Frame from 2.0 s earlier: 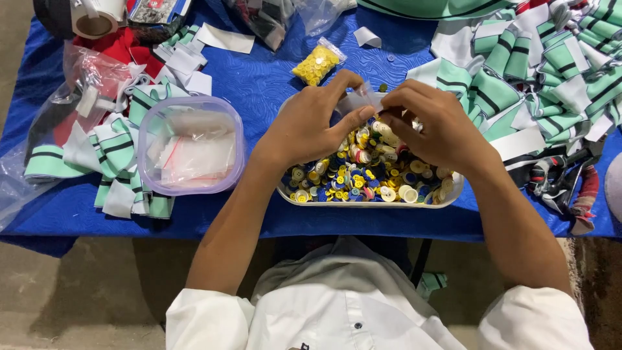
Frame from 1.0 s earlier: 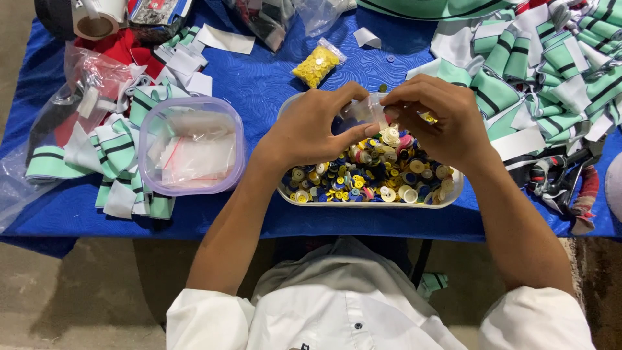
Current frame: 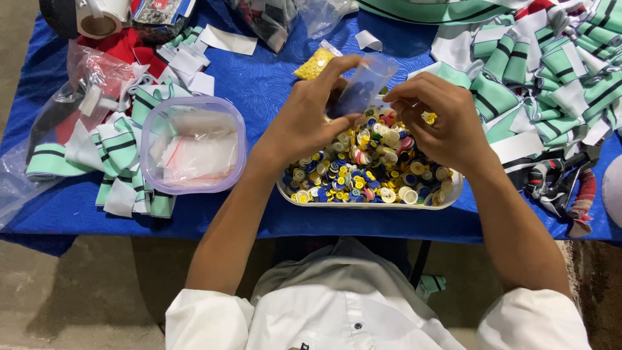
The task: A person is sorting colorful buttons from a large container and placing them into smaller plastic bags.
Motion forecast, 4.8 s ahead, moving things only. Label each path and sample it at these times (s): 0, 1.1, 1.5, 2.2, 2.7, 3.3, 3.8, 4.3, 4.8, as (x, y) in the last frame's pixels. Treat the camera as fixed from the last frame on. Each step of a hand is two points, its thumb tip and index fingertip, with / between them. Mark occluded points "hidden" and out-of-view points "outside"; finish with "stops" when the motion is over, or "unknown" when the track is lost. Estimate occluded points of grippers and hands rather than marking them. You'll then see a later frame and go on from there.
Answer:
small clear zip bag of blue buttons: (363, 87) (360, 89) (362, 95) (364, 110) (364, 123) (361, 123) (357, 84) stops
left hand: (367, 124)/(363, 64) (365, 121)/(367, 75) (362, 122)/(369, 90) (368, 135)/(376, 99) (371, 142)/(373, 117) (375, 141)/(373, 118) (359, 118)/(366, 69) (364, 119)/(368, 65) (364, 115)/(370, 70)
right hand: (395, 107)/(386, 101) (391, 111)/(382, 105) (396, 108)/(384, 104) (401, 101)/(390, 100) (391, 113)/(385, 107) (392, 114)/(388, 106) (386, 130)/(373, 122) (369, 174)/(356, 162) (391, 127)/(371, 122)

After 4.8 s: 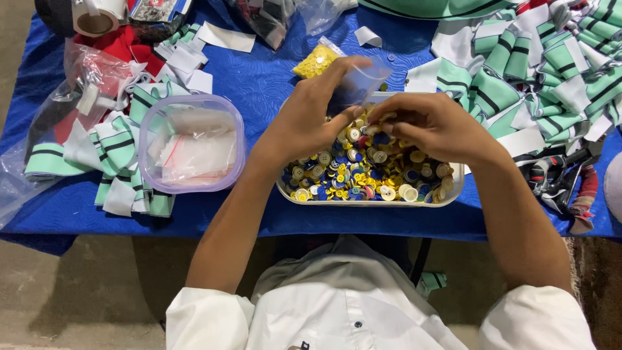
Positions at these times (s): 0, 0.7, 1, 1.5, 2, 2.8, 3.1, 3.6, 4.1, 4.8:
small clear zip bag of blue buttons: (358, 86) (357, 83) (357, 83) (358, 86) (359, 90) (359, 89) (359, 88) (358, 88) (361, 92) (357, 104)
left hand: (363, 113)/(369, 67) (357, 110)/(367, 65) (362, 111)/(367, 67) (364, 110)/(369, 71) (364, 114)/(368, 73) (363, 114)/(369, 74) (364, 113)/(369, 72) (360, 111)/(367, 72) (362, 114)/(368, 74) (371, 116)/(357, 107)
right hand: (391, 124)/(370, 119) (390, 125)/(373, 120) (385, 132)/(365, 126) (375, 153)/(360, 143) (382, 132)/(375, 125) (388, 118)/(378, 115) (394, 107)/(381, 106) (396, 122)/(377, 103) (387, 125)/(375, 103) (399, 114)/(388, 98)

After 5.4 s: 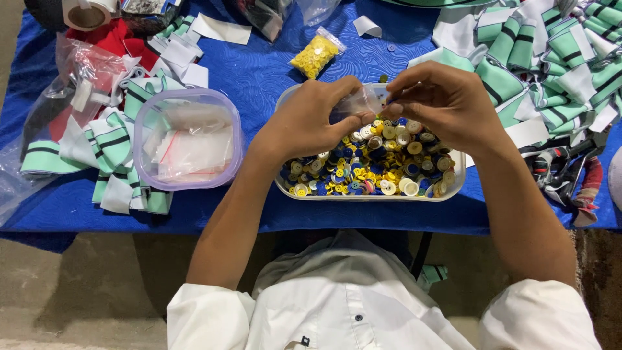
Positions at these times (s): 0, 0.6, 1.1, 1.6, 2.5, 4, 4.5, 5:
small clear zip bag of blue buttons: (357, 104) (356, 110) (352, 94) (358, 83) (357, 80) (355, 100) (358, 113) (355, 93)
left hand: (373, 118)/(358, 109) (372, 131)/(369, 105) (372, 106)/(362, 93) (363, 117)/(368, 70) (365, 114)/(362, 55) (375, 116)/(368, 95) (376, 131)/(375, 105) (378, 117)/(366, 87)
right hand: (393, 108)/(390, 89) (389, 115)/(391, 101) (393, 97)/(389, 90) (372, 159)/(357, 141) (391, 101)/(375, 101) (394, 105)/(381, 100) (390, 115)/(385, 105) (399, 92)/(393, 83)

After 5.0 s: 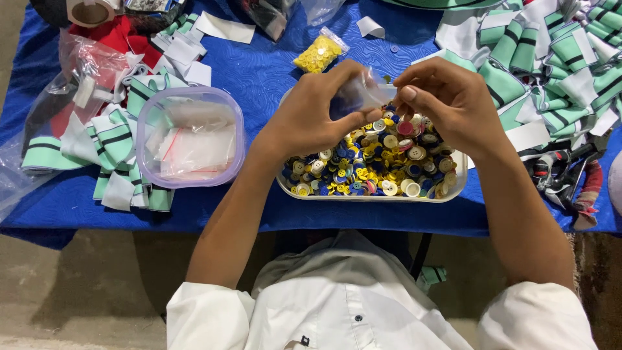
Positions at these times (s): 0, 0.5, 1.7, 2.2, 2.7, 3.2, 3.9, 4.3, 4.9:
small clear zip bag of blue buttons: (359, 93) (361, 79) (359, 75) (361, 78) (362, 77) (362, 79) (363, 80) (362, 81) (365, 85)
left hand: (381, 118)/(370, 87) (376, 114)/(370, 54) (365, 100)/(371, 58) (365, 104)/(373, 60) (364, 104)/(372, 63) (364, 106)/(373, 63) (366, 105)/(375, 66) stops
right hand: (403, 93)/(396, 84) (396, 98)/(390, 90) (381, 124)/(372, 114) (387, 118)/(386, 109) (387, 114)/(385, 110) (392, 124)/(382, 116) (379, 129)/(376, 124) (390, 113)/(381, 109) (391, 108)/(381, 107)

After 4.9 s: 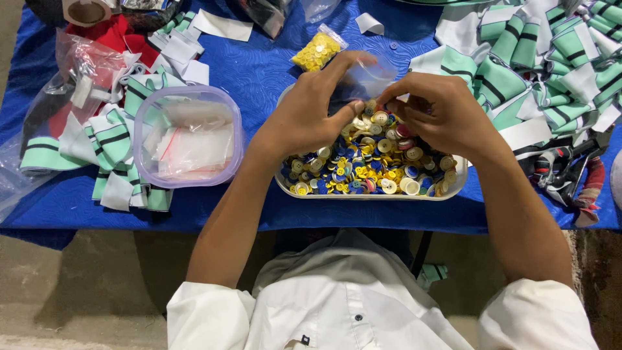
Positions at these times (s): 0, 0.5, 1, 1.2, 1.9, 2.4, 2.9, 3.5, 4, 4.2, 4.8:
small clear zip bag of blue buttons: (363, 82) (361, 114) (362, 104) (359, 92) (357, 89) (361, 90) (361, 75) (361, 79) (357, 90) (356, 98) (362, 108)
left hand: (364, 106)/(373, 65) (379, 131)/(371, 115) (379, 121)/(373, 100) (379, 109)/(374, 88) (375, 103)/(370, 87) (367, 119)/(372, 72) (367, 109)/(369, 52) (357, 109)/(375, 62) (374, 105)/(358, 92) (377, 113)/(361, 98) (378, 126)/(369, 111)
right hand: (390, 105)/(380, 104) (388, 112)/(386, 102) (400, 92)/(396, 81) (391, 95)/(389, 91) (382, 142)/(359, 116) (386, 113)/(378, 104) (392, 109)/(375, 104) (397, 108)/(377, 107) (395, 108)/(385, 107) (396, 108)/(389, 103) (399, 105)/(390, 93)

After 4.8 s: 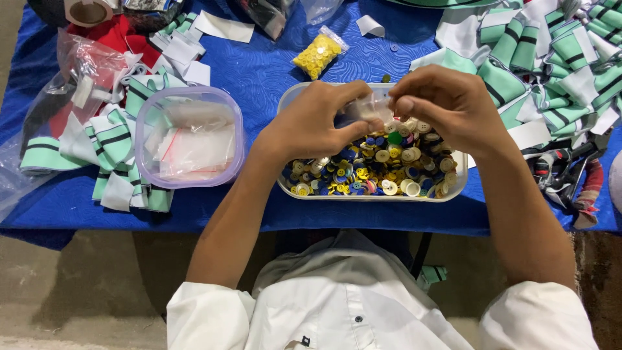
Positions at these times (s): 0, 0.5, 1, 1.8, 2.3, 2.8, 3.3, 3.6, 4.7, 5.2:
small clear zip bag of blue buttons: (363, 110) (362, 91) (364, 82) (361, 85) (361, 92) (362, 102) (364, 116) (365, 119) (353, 88) (362, 90)
left hand: (379, 128)/(370, 113) (376, 116)/(376, 81) (370, 111)/(373, 68) (370, 109)/(376, 71) (377, 115)/(365, 88) (382, 125)/(367, 98) (384, 136)/(376, 114) (381, 139)/(377, 113) (378, 104)/(364, 88) (383, 103)/(371, 82)
right hand: (400, 107)/(391, 95) (385, 127)/(377, 119) (382, 142)/(368, 127) (399, 104)/(381, 97) (392, 118)/(380, 94) (397, 102)/(389, 87) (392, 123)/(386, 109) (393, 122)/(391, 104) unknown

